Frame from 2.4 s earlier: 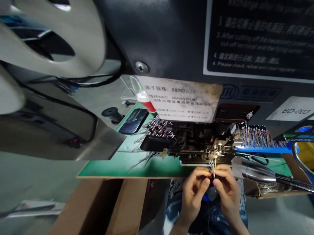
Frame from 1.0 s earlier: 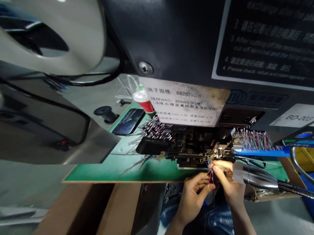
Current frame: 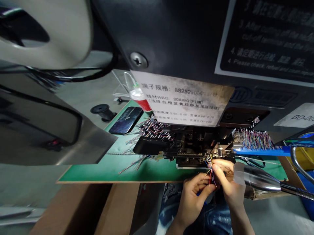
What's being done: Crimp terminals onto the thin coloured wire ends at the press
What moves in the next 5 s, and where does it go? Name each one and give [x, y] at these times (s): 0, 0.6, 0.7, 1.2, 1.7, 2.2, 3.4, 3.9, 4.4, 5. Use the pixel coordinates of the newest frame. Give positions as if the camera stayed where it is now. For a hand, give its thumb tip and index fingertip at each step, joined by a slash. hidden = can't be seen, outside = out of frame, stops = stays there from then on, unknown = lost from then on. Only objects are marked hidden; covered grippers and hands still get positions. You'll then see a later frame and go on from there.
black-sleeved bundle of thin coloured wires: [212, 179] [212, 179] [212, 180] [210, 182] [210, 180] [210, 186] [210, 186] [212, 179] [209, 184] [213, 181]
left hand: [218, 184]/[215, 185] [217, 184]/[214, 185] [216, 185]/[213, 187] [213, 189]/[213, 187] [215, 184]/[213, 183] [216, 196]/[214, 195] [214, 196]/[212, 194] [214, 182]/[212, 183] [214, 188]/[211, 188] [214, 180]/[214, 182]
right hand: [213, 165]/[209, 163] [213, 165]/[209, 163] [213, 166]/[209, 164] [212, 167]/[209, 168] [211, 165]/[208, 163] [213, 170]/[211, 175] [212, 170]/[211, 172] [212, 164]/[208, 161] [212, 168]/[209, 168] [214, 165]/[209, 162]

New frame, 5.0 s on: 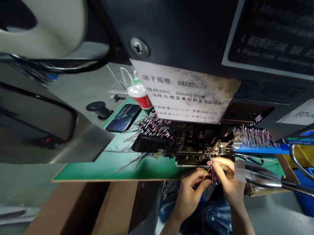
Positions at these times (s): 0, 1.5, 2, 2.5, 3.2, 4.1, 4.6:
black-sleeved bundle of thin coloured wires: [213, 179] [213, 178] [208, 185] [213, 178] [211, 178] [212, 177] [210, 182]
left hand: [213, 178]/[213, 180] [213, 181]/[212, 180] [212, 190]/[209, 191] [211, 180]/[212, 180] [212, 182]/[210, 182] [210, 178]/[210, 179] [211, 185]/[209, 185]
right hand: [214, 163]/[208, 160] [213, 161]/[208, 159] [212, 167]/[209, 169] [214, 162]/[211, 160] [213, 163]/[209, 161] [212, 161]/[208, 158] [213, 165]/[209, 165]

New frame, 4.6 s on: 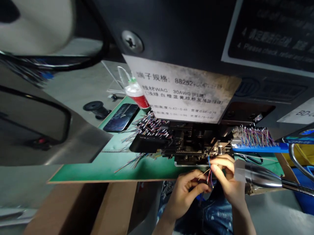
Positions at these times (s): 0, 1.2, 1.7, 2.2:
left hand: [210, 185]/[208, 185] [210, 180]/[210, 180] stops
right hand: [212, 165]/[208, 165] [212, 162]/[208, 160] stops

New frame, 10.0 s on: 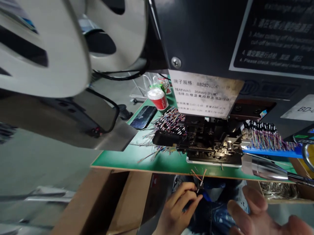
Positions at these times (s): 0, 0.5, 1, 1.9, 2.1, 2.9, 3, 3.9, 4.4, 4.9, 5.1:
black-sleeved bundle of thin coloured wires: [199, 189] [199, 187] [201, 186] [218, 185] [221, 188] [214, 184] [214, 185] [211, 187] [212, 188] [213, 182] [213, 182]
left hand: [194, 194]/[196, 204] [195, 193]/[197, 202] [198, 191]/[199, 202] [216, 177]/[213, 184] [218, 184]/[215, 190] [214, 175]/[209, 183] [213, 175]/[208, 182] [210, 183]/[207, 189] [208, 182]/[205, 190] [210, 182]/[211, 188] [210, 181]/[210, 187]

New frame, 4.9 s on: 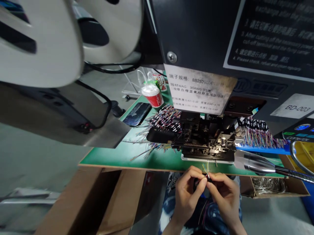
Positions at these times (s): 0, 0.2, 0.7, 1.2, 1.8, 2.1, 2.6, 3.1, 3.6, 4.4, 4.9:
black-sleeved bundle of thin coloured wires: [207, 179] [207, 179] [210, 173] [211, 175] [214, 170] [214, 169] [214, 168] [213, 170] [213, 169] [212, 173] [212, 169]
left hand: [204, 179]/[204, 184] [204, 178]/[204, 183] [210, 182]/[208, 176] [217, 187]/[214, 184] [216, 175]/[217, 174] [215, 170]/[218, 169] [215, 170]/[216, 169] [216, 178]/[215, 180] [214, 173]/[214, 173] [215, 180]/[212, 178] [214, 172]/[214, 173]
right hand: [206, 183]/[206, 181] [207, 184]/[204, 180] [207, 176]/[205, 170] [212, 171]/[212, 164] [214, 160]/[211, 158] [215, 157]/[211, 156] [214, 156]/[211, 155] [214, 162]/[212, 165] [214, 157]/[211, 156] [214, 160]/[211, 162] [214, 156]/[210, 154]

